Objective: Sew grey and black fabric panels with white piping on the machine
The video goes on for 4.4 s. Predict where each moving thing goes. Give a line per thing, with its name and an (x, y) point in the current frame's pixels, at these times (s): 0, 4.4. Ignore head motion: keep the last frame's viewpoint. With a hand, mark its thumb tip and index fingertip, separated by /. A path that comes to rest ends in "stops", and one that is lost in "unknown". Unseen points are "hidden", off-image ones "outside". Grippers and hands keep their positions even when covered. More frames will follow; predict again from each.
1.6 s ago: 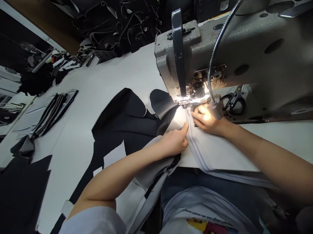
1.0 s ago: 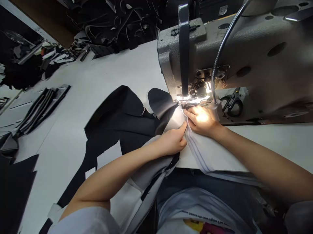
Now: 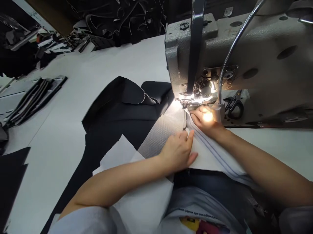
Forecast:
long white piping tape: (211, 150) (191, 132)
left hand: (192, 151)/(190, 131) (150, 95)/(150, 93)

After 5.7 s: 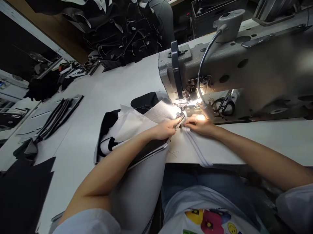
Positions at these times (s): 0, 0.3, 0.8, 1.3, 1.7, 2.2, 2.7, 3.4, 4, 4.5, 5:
black and grey fabric cover: (137, 146) (138, 147) (141, 147) (141, 146) (139, 146) (145, 148) (145, 148) (147, 142) (151, 144) (148, 142) (150, 147)
long white piping tape: (197, 148) (196, 144) (195, 146) (195, 146) (192, 146) (195, 148) (196, 147) (201, 147) (204, 146) (210, 146) (210, 146)
black-handled scissors: (224, 104) (224, 104) (224, 104) (224, 104) (224, 104) (224, 104) (224, 104) (224, 104) (224, 104) (219, 106) (219, 118)
left hand: (174, 133)/(184, 120) (178, 136)/(182, 120) (179, 131)/(182, 116) (180, 131)/(184, 118) (181, 140)/(181, 123) (183, 130)/(185, 118) (184, 129)/(184, 122) (182, 123)/(184, 121) (180, 116)/(181, 119) (180, 116)/(181, 118) (177, 118)/(181, 118)
right hand: (186, 124)/(184, 126) (191, 116)/(186, 114) (185, 117)/(182, 115) (186, 117)/(183, 114) (189, 115)/(188, 114) (186, 116)/(184, 114) (187, 115)/(184, 114) (186, 118)/(183, 116) (187, 117)/(182, 114) (217, 118)/(218, 108) (220, 120)/(224, 123)

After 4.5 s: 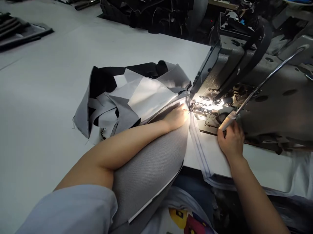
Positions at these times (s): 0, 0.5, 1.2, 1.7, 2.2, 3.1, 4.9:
black and grey fabric cover: (139, 130) (140, 136) (119, 149) (110, 144) (115, 143) (113, 138) (123, 136)
long white piping tape: (201, 153) (201, 153) (199, 159) (194, 158) (193, 162) (205, 186) hidden
black-handled scissors: (226, 121) (223, 131) (218, 149) (199, 149) (199, 148) (241, 129) hidden
left hand: (187, 115)/(185, 118) (183, 117)/(185, 117) (187, 132)/(186, 133) (185, 127)/(181, 130) (184, 129)/(183, 133) (183, 136)/(186, 121) (125, 110)/(122, 100)
right hand: (219, 130)/(223, 122) (223, 134)/(224, 137) (222, 158)/(217, 141) (198, 154)/(196, 142) (196, 146)/(192, 140) (224, 143)/(219, 134) (177, 146)/(174, 136)

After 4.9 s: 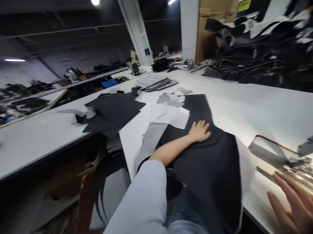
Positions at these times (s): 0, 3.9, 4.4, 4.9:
black and grey fabric cover: (198, 150) (208, 161) (209, 164) (210, 166)
left hand: (210, 132)/(208, 125) (199, 141)/(200, 135) unknown

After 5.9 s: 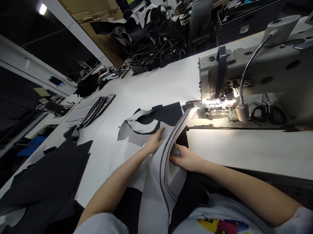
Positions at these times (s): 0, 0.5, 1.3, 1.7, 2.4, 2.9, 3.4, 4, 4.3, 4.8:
black and grey fabric cover: (156, 159) (149, 158) (160, 159) (166, 157) (176, 157) (178, 156) (179, 157) (177, 160) (179, 158) (180, 154)
left hand: (162, 138)/(161, 127) (171, 122)/(176, 115) (184, 124)/(184, 115) (191, 125)/(189, 119) (205, 126)/(204, 117) (207, 124)/(206, 116) (209, 123)/(208, 115) (209, 126)/(208, 123) (209, 121)/(207, 119) (206, 124)/(207, 118)
right hand: (169, 161)/(166, 153) (169, 156)/(169, 155) (182, 187)/(184, 185) (192, 168)/(189, 168) (205, 180)/(201, 178) (210, 177)/(205, 176) (209, 175)/(205, 172) (209, 189)/(203, 183) (213, 183)/(206, 177) (211, 173)/(205, 171)

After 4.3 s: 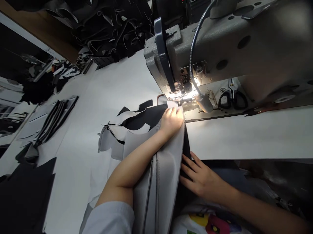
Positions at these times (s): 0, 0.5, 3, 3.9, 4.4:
short stiff white strip: hidden hidden (240, 161) (235, 147) (227, 153)
left hand: (180, 115)/(180, 113) (178, 119)/(179, 112) (188, 125)/(180, 125) (191, 179)/(200, 167) (194, 189)/(180, 179)
right hand: (185, 180)/(179, 176) (183, 171)/(178, 170) (246, 200)/(247, 207) (246, 173)/(242, 154) (248, 139)/(253, 145)

